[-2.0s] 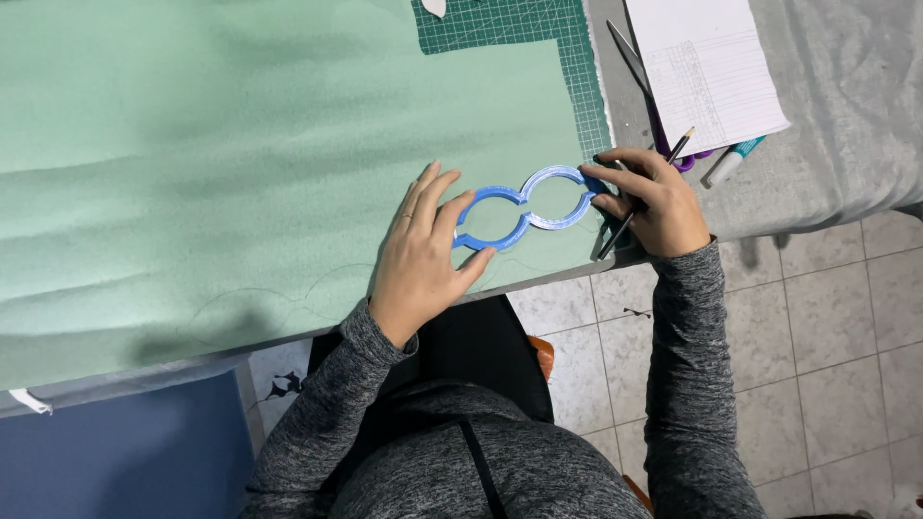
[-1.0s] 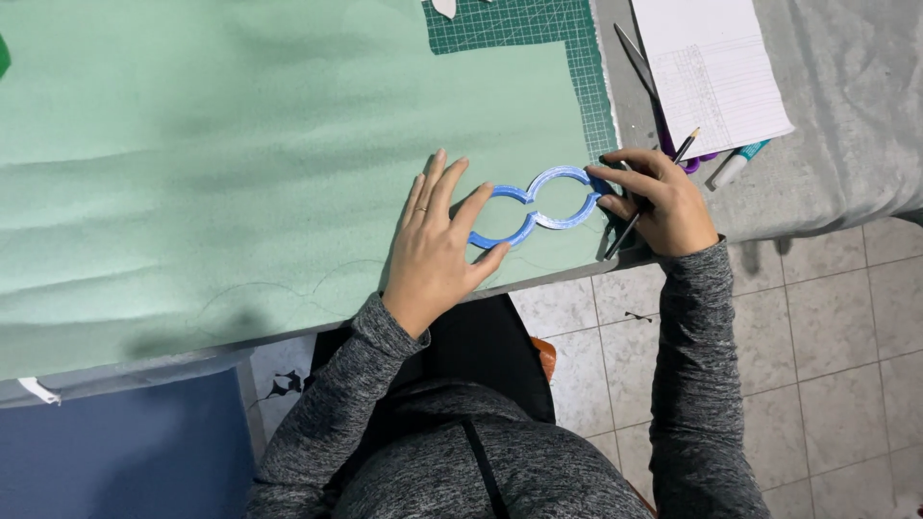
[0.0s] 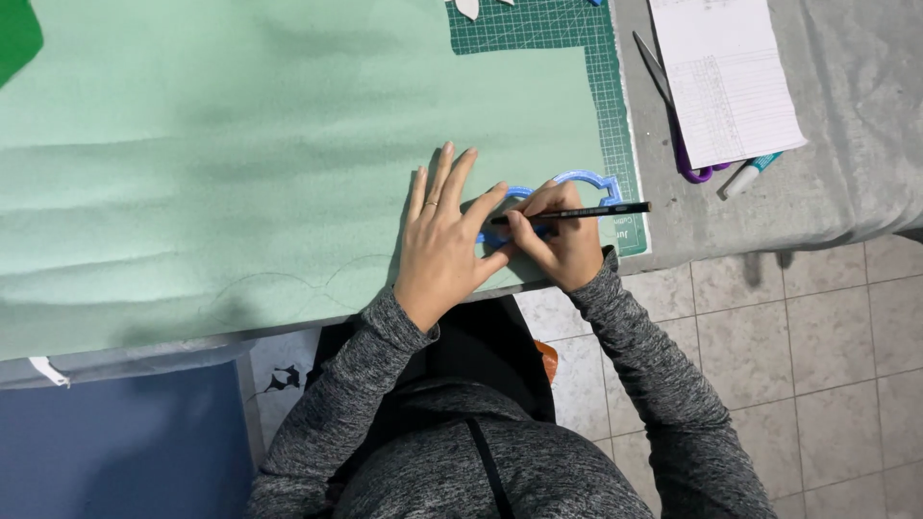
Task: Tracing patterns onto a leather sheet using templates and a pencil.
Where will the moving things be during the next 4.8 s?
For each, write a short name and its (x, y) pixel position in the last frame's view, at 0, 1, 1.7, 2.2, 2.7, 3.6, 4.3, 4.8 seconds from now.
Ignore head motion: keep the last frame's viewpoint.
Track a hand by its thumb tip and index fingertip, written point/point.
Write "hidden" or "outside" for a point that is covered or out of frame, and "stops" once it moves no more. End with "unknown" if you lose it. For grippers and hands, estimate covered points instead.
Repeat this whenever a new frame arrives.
black pencil: (571, 213) (577, 201) (603, 149) (617, 144) (592, 189) (593, 198) (638, 200) (645, 170)
right hand: (507, 218)/(530, 214) (520, 217)/(538, 212) (558, 192)/(573, 179) (572, 181)/(584, 168) (535, 205)/(551, 196) (538, 199)/(559, 195) (576, 198)/(598, 199) (585, 181)/(603, 183)

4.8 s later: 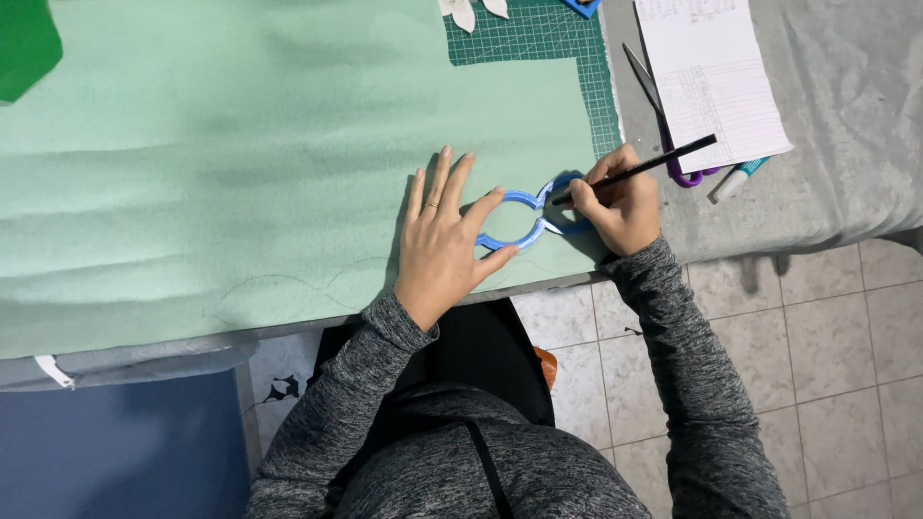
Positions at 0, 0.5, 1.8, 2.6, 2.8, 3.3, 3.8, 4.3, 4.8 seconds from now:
blue double-loop plastic template: (541, 213) (541, 213) (544, 213) (542, 212) (543, 215) (543, 213) (470, 192) (422, 236) (424, 242)
black pencil: (635, 170) (671, 169) (645, 200) (677, 156) (678, 148) (689, 141) (812, 184) (551, 244) (546, 241)
left hand: (517, 246)/(500, 193) (517, 246)/(500, 193) (516, 246)/(500, 193) (516, 248)/(500, 193) (516, 248)/(500, 194) (517, 247)/(501, 193) (454, 245)/(417, 187) (397, 275)/(375, 216) (394, 280)/(379, 218)
right hand: (577, 182)/(594, 184) (615, 169)/(636, 171) (582, 200)/(604, 200) (619, 183)/(636, 179) (619, 177)/(638, 171) (630, 172)/(644, 164) (739, 161)/(763, 149) (516, 229)/(508, 199) (498, 237)/(495, 210)

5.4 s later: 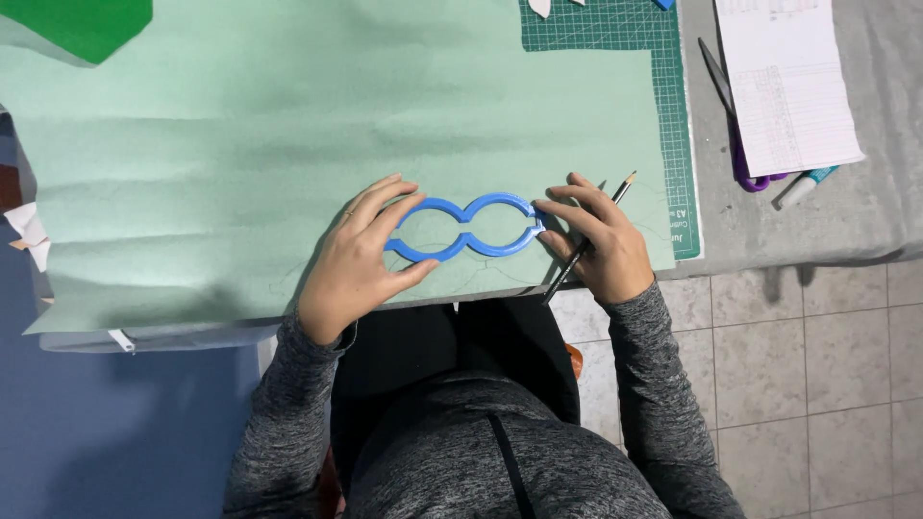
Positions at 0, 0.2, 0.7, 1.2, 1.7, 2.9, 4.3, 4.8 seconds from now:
black pencil: (590, 238) (590, 237) (590, 237) (590, 237) (591, 235) (592, 235) (589, 235) (646, 244)
right hand: (540, 229)/(537, 200) (541, 228)/(538, 201) (542, 226)/(539, 198) (542, 225)/(540, 198) (542, 225)/(541, 198) (539, 228)/(541, 199) (538, 227)/(539, 199) (621, 217)/(587, 189)

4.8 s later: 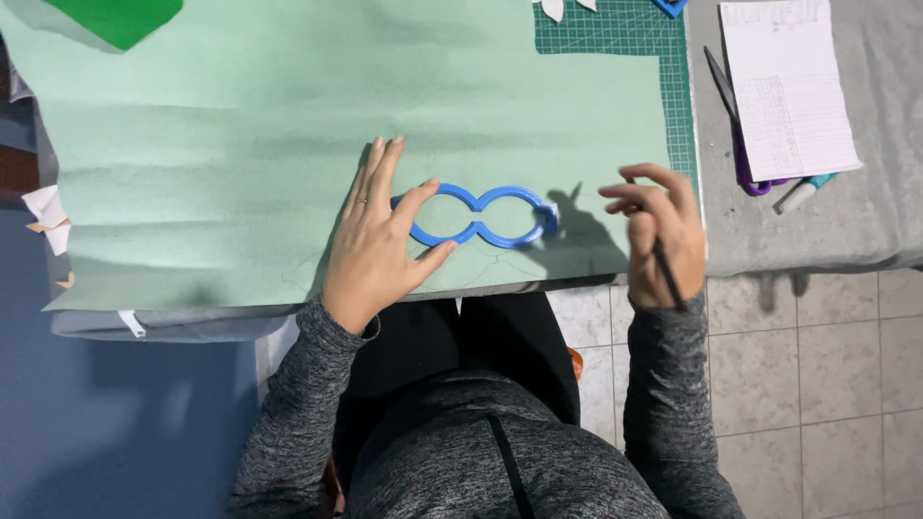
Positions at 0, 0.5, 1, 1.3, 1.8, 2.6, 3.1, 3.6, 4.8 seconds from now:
black pencil: (653, 242) (530, 181) (494, 203) (484, 206) (500, 195) (546, 158) (551, 153) (558, 158) (544, 227)
right hand: (631, 214)/(595, 188) (465, 197)/(489, 188) (435, 206)/(458, 199) (424, 210)/(445, 201) (439, 211)/(460, 203) (493, 193)/(510, 183) (498, 184)/(513, 175) (493, 179)/(510, 174) (488, 205)/(503, 207)

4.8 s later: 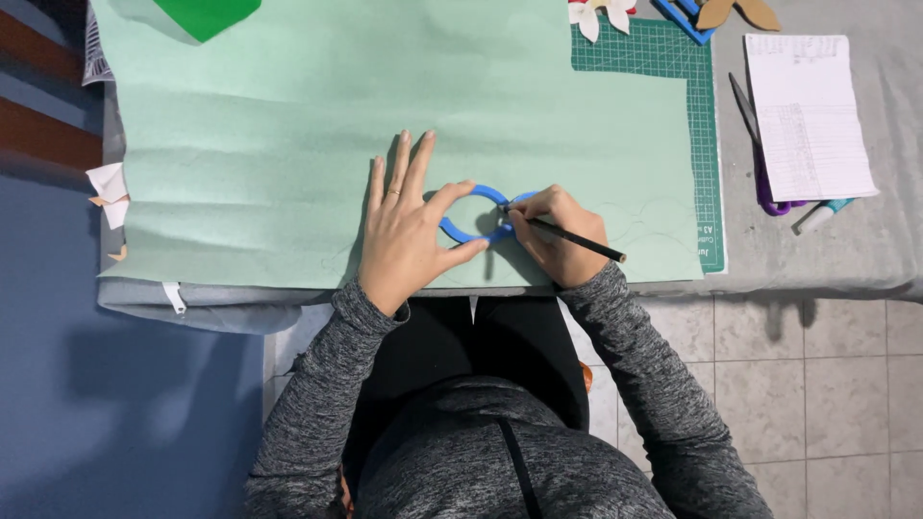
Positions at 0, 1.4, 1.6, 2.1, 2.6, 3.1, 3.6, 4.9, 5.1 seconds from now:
blue double-loop plastic template: (508, 215) (512, 217) (514, 217) (512, 217) (513, 215) (513, 215) (515, 216) (535, 359) (539, 349)
black pencil: (565, 235) (645, 229) (653, 231) (632, 229) (598, 223) (631, 187) (643, 168) (637, 367) (644, 356)
left hand: (483, 242)/(467, 186) (481, 244)/(467, 186) (482, 243)/(468, 186) (481, 243)/(466, 184) (482, 242)/(465, 184) (482, 241)/(465, 184) (483, 241)/(466, 183) (498, 384)/(473, 324) (501, 381)/(479, 319)
right hand: (512, 212)/(527, 215) (586, 213)/(605, 221) (593, 214)/(614, 222) (568, 218)/(588, 220) (535, 216)/(557, 217) (572, 213)/(589, 207) (587, 196)/(602, 191) (594, 369)/(589, 324) (604, 356)/(597, 312)

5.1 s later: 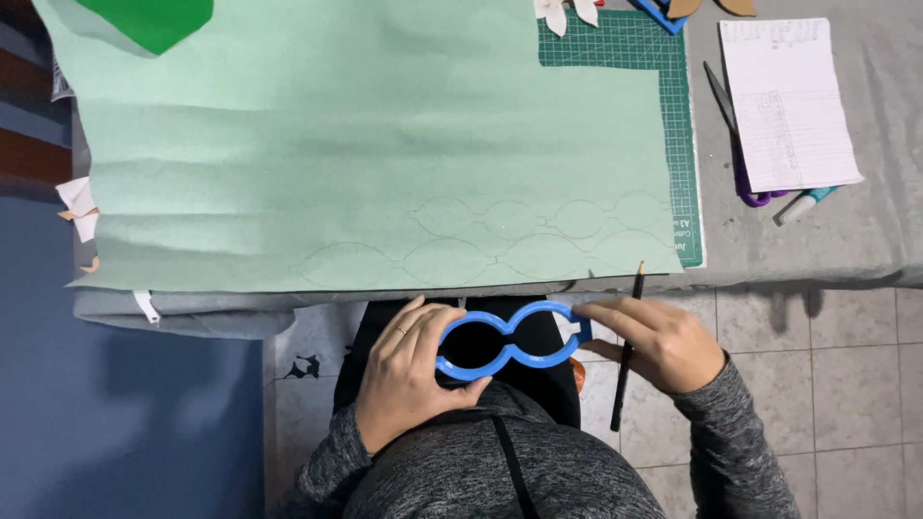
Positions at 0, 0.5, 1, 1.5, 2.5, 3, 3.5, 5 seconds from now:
blue double-loop plastic template: (509, 339) outside outside outside outside outside hidden hidden
black pencil: (629, 346) (779, 39) (627, 18) outside (512, 222) (498, 251) (497, 255) (513, 248)
white leaf-shaped paper template: (565, 9) (565, 9) (565, 9) outside (352, 229) (365, 228) (365, 228) (375, 228)
left hand: (483, 373)/(458, 310) (409, 319)/(398, 284) (402, 320)/(405, 297) (386, 296)/(382, 273) (366, 209)/(374, 238) (374, 220)/(363, 251) (369, 220)/(360, 239) (355, 223)/(346, 231)
right hand: (590, 346)/(581, 302) (736, 30)/outside (618, 1)/outside outside (472, 196)/(464, 182) (464, 236)/(454, 233) (464, 241)/(452, 233) (480, 230)/(464, 220)

